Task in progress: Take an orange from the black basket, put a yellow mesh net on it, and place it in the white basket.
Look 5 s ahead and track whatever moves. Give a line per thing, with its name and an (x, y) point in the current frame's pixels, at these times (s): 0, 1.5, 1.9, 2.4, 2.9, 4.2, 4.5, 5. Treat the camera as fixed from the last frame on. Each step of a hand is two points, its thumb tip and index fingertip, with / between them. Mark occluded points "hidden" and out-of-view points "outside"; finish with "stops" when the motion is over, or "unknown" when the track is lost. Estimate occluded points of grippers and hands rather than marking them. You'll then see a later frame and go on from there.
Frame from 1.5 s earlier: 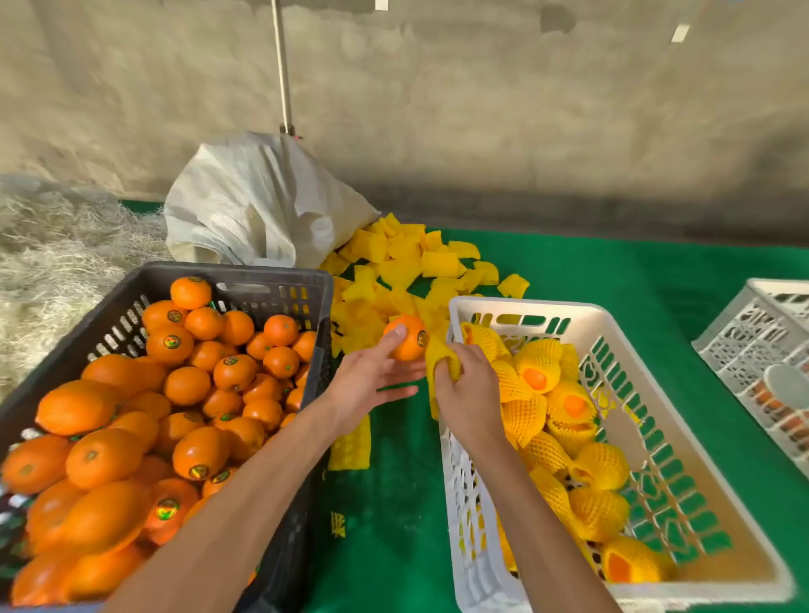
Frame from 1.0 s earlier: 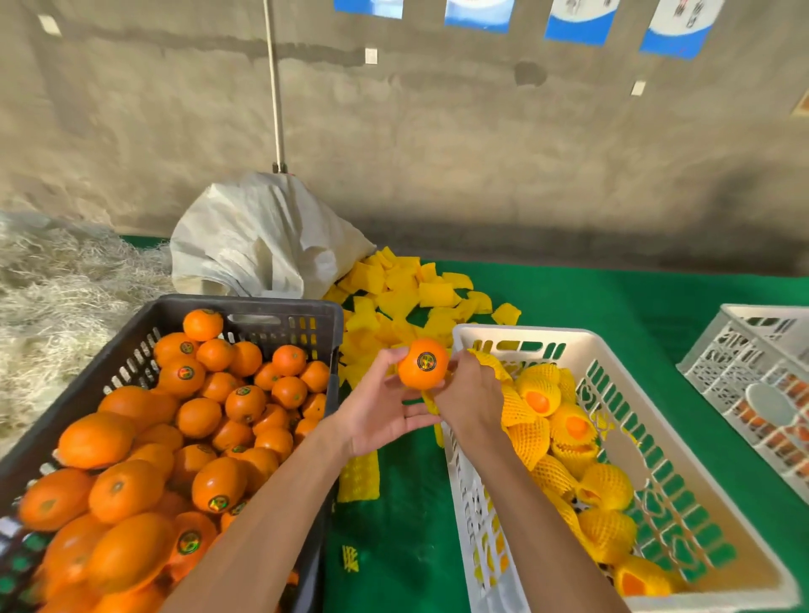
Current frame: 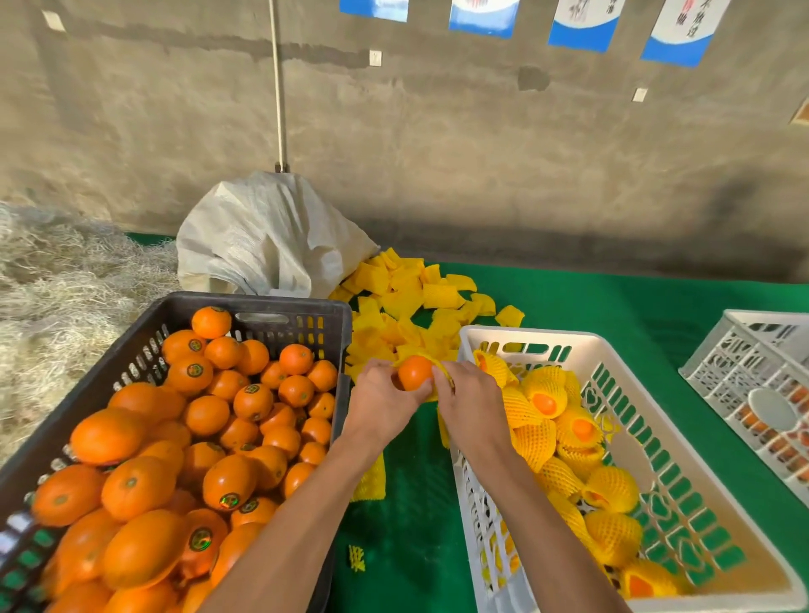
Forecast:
orange: (415, 373) (516, 352) (534, 369) stops
yellow mesh net: (427, 363) (515, 341) (531, 370) stops
orange: (296, 359) (296, 359) (296, 359) (302, 354) (302, 354) (404, 356) (414, 359) (413, 371)
yellow mesh net: hidden hidden hidden hidden (387, 361) (436, 365) (431, 371) (429, 351)
left hand: (432, 381)/(405, 388) (412, 369)/(415, 356) (310, 385)/(311, 365) (312, 367)/(293, 343) (312, 360)/(289, 338) (412, 351)/(408, 352) (407, 339)/(417, 349) (422, 352)/(419, 380)
right hand: (438, 365)/(441, 378) (496, 352)/(540, 335) (479, 345)/(490, 327) (397, 378)/(408, 362) (374, 367)/(383, 363) (435, 357)/(434, 358) (425, 368)/(428, 364) (431, 342)/(434, 344)

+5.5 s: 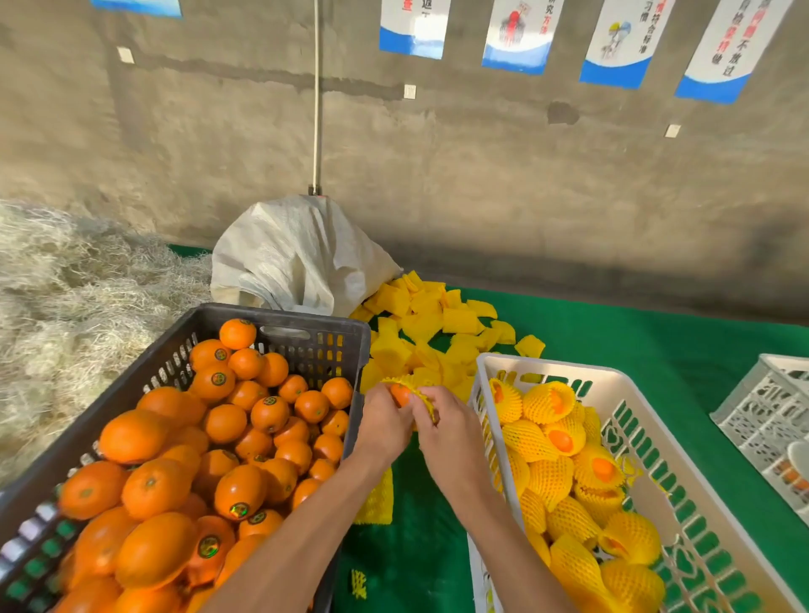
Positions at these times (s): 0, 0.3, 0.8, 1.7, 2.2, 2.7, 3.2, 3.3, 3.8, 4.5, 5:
orange: (399, 394) (410, 393) (504, 401) hidden hidden hidden hidden hidden hidden hidden hidden
yellow mesh net: (412, 392) (413, 387) (504, 397) hidden hidden hidden hidden hidden hidden hidden hidden
orange: hidden hidden hidden hidden hidden (373, 345) (410, 383) (415, 387) (428, 402) (406, 400) (415, 392)
yellow mesh net: hidden hidden hidden hidden (393, 361) (414, 347) (440, 392) (440, 395) (431, 431) (415, 389) (422, 386)
left hand: (409, 403)/(407, 408) (428, 394)/(432, 384) (455, 409)/(466, 400) (302, 377)/(288, 371) (282, 404)/(282, 385) (395, 343)/(370, 326) (401, 366)/(424, 380) (408, 370)/(428, 387) (416, 373)/(436, 395) (410, 390)/(399, 416) (430, 393)/(420, 395)
right hand: (415, 393)/(417, 389) (440, 389)/(447, 401) (513, 391)/(494, 405) (409, 377)/(410, 367) (394, 361)/(395, 354) (421, 354)/(427, 356) (446, 395)/(442, 384) (435, 404)/(442, 382) (438, 411)/(443, 417) (429, 405)/(436, 400) (429, 428)/(439, 434)

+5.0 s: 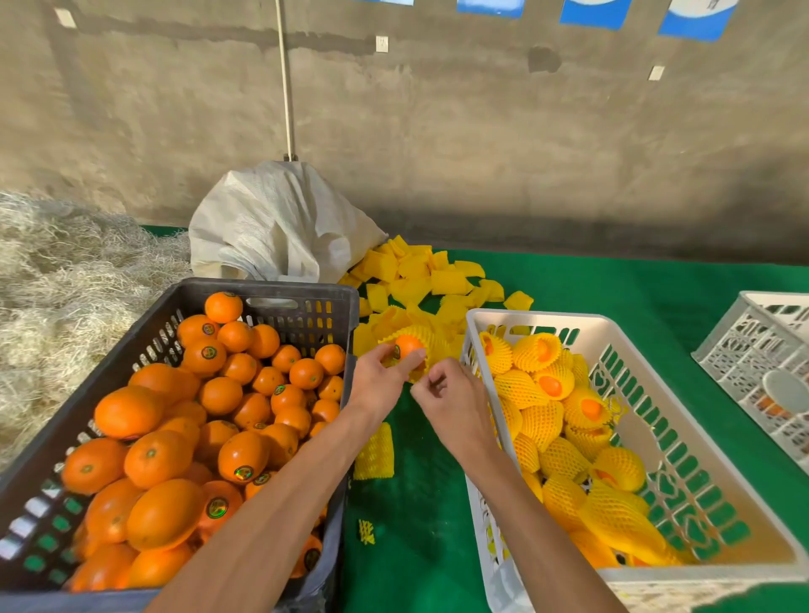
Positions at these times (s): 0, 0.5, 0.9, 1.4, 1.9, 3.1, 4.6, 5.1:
orange: hidden hidden hidden hidden hidden (335, 305) (416, 340) (432, 359)
yellow mesh net: hidden hidden hidden hidden hidden (388, 316) (440, 360) (455, 379)
left hand: (422, 347)/(413, 350) (419, 361)/(397, 345) (427, 363)/(406, 335) (484, 356)/(495, 367) (287, 380)/(273, 350) (349, 306)/(330, 286) (413, 331)/(426, 336) (437, 360)/(438, 372)
right hand: (424, 381)/(433, 386) (423, 352)/(440, 337) (426, 360)/(431, 356) (470, 325)/(473, 313) (375, 372)/(379, 362) (397, 310)/(405, 288) (428, 354)/(442, 347) (455, 356)/(455, 353)

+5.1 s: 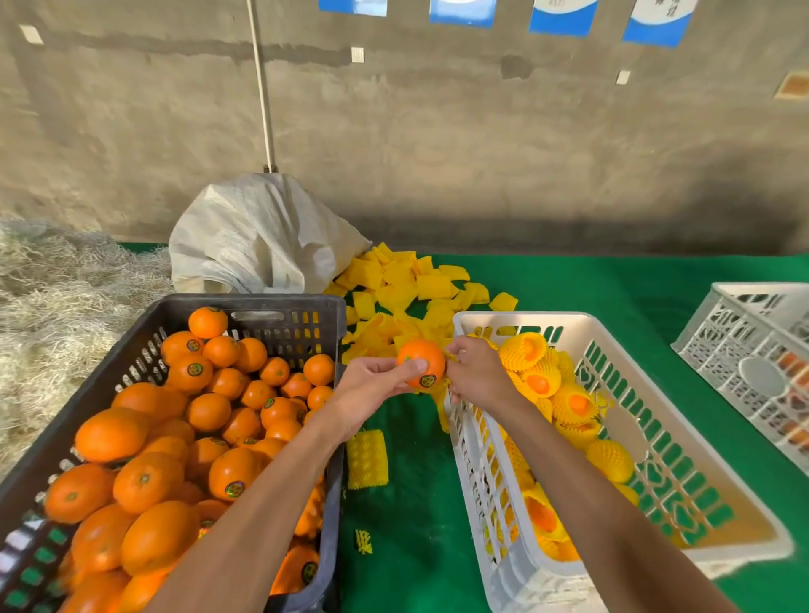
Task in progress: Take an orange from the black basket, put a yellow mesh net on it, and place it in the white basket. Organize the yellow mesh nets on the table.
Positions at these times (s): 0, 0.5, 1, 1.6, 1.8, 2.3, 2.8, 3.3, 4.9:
orange: (421, 364) (411, 371) (406, 364) (388, 358) (390, 355) (405, 356) (499, 351) hidden hidden
yellow mesh net: (445, 383) (425, 357) (420, 349) (402, 348) (402, 349) (404, 345) (497, 340) hidden hidden
left hand: (426, 364)/(428, 377) (435, 377)/(412, 383) (431, 372)/(400, 360) (411, 356)/(380, 346) (406, 356)/(394, 341) (426, 359)/(384, 355) (509, 358)/(504, 339) (457, 394)/(465, 398) (489, 397)/(500, 406)
right hand: (444, 360)/(444, 357) (422, 352)/(435, 353) (433, 379)/(442, 361) (425, 367)/(427, 356) (416, 366)/(427, 345) (430, 361)/(434, 341) (508, 352)/(509, 340) (476, 384)/(483, 389) (536, 358)/(535, 375)

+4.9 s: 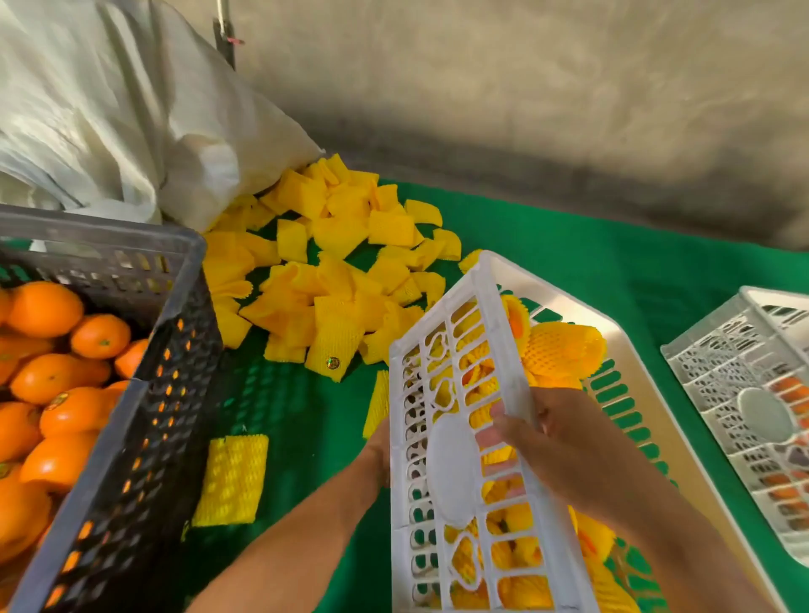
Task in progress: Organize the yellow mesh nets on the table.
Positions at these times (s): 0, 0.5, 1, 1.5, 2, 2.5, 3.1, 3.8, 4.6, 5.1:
white plastic basket: (556, 461) (554, 455) (554, 453) (546, 431) (545, 426) (538, 442) (538, 443) (531, 487) (507, 490) (477, 490)
left hand: (424, 408)/(436, 425) (410, 417)/(418, 376) (338, 368)/(333, 351) (395, 339)/(399, 324) (421, 380)/(428, 354) (307, 366)/(307, 346) (307, 411)/(300, 400) (349, 353)/(354, 390) (402, 422)/(398, 407) (391, 412)/(396, 415)
right hand: (495, 407)/(487, 438) (493, 413)/(484, 438) (488, 421)/(478, 441) (485, 428)/(488, 427) (484, 416)/(486, 359) (465, 422)/(458, 418) (460, 435)/(460, 446) (368, 516)/(411, 531) (650, 456)/(653, 458) (637, 467)/(645, 483)

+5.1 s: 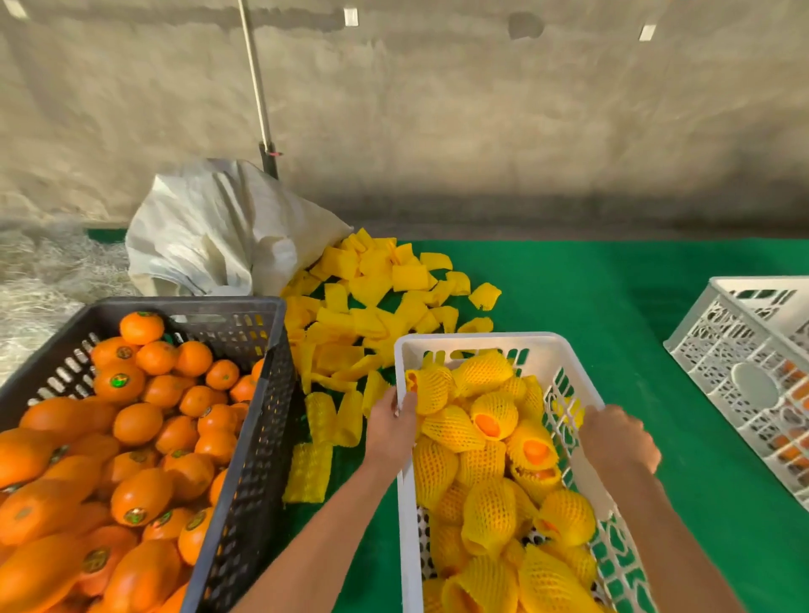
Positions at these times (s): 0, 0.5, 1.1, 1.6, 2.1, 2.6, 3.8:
white plastic basket: (512, 487) (524, 423) (524, 423) (524, 423) hidden hidden hidden
pile of yellow mesh nets: (369, 310) (369, 310) (375, 311) (382, 329) (370, 314) (377, 309) (378, 309)
left hand: (411, 391)/(416, 395) (355, 297)/(349, 296) (329, 293)/(318, 294) (327, 316)/(332, 320) (291, 280)/(289, 281) (283, 267)/(284, 270) (322, 322)/(316, 331)
right hand: (596, 415)/(610, 430) (375, 303)/(388, 288) (303, 327)/(326, 306) (318, 381)/(331, 373) (290, 290)/(303, 283) (267, 331)/(271, 314) (346, 288)/(359, 260)

